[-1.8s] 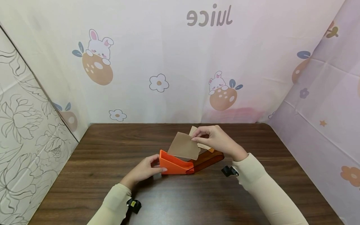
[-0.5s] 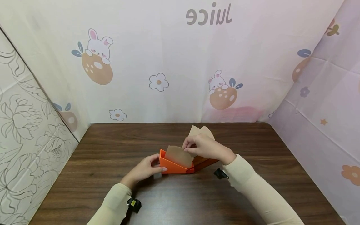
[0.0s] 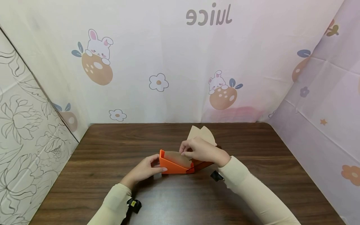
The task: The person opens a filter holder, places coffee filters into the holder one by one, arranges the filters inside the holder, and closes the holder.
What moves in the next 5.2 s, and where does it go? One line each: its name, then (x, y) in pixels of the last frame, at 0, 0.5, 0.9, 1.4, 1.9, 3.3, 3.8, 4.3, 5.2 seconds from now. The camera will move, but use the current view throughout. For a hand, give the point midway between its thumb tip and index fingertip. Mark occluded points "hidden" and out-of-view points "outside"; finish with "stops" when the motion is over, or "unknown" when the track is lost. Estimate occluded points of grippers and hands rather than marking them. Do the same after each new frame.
right hand: (187, 156) (185, 159) (185, 159) (182, 157) (184, 156) (209, 132) (215, 130) (216, 134) (215, 133)

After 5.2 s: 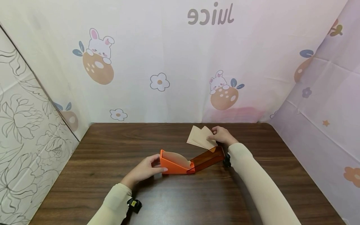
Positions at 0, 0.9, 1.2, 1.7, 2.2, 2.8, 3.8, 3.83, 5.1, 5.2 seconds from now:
brown paper coffee filter: (205, 138) (204, 137) (205, 137) (205, 138) (205, 137) (206, 137) (206, 134) (206, 134) (198, 133) (197, 133)
right hand: (216, 134) (217, 136) (216, 137) (215, 140) (219, 137) (218, 134) (218, 128) (218, 128) (212, 127) (212, 127)

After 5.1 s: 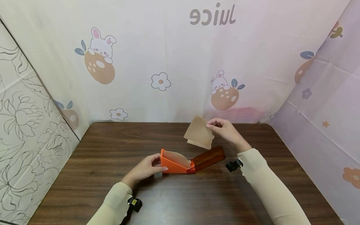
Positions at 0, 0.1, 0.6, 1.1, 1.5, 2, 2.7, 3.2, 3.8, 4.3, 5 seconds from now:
brown paper coffee filter: (199, 132) (199, 132) (195, 133) (192, 136) (188, 141) (185, 148) (182, 155) (179, 157) stops
right hand: (212, 126) (212, 126) (210, 127) (206, 129) (201, 135) (197, 141) (191, 149) (188, 153) (187, 157) (186, 159) (187, 156)

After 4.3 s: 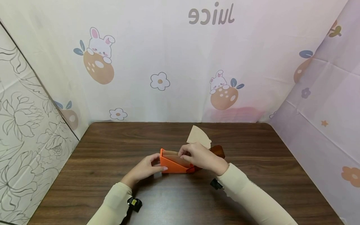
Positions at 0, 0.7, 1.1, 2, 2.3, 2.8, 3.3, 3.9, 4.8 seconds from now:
right hand: (185, 159) (186, 155) (190, 152) (204, 131) (207, 129) (211, 128) (210, 130) (208, 133) (209, 138)

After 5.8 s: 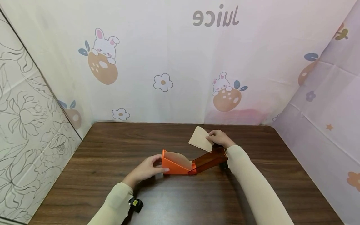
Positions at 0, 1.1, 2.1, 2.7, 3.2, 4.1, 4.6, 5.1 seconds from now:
brown paper coffee filter: (201, 139) (201, 138) (199, 135) (196, 134) (190, 139) (183, 150) (181, 155) (180, 159)
right hand: (213, 137) (214, 136) (213, 131) (211, 131) (205, 135) (196, 147) (194, 152) (192, 158)

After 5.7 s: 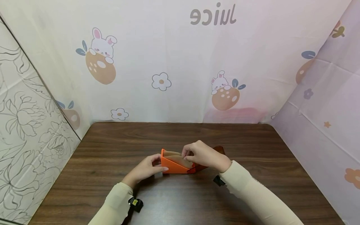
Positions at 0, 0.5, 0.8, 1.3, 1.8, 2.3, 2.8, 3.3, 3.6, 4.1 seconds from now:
right hand: (189, 160) (188, 162) (189, 161) (190, 159) (196, 155) (207, 151) (218, 151) (222, 155) (222, 157) (222, 158)

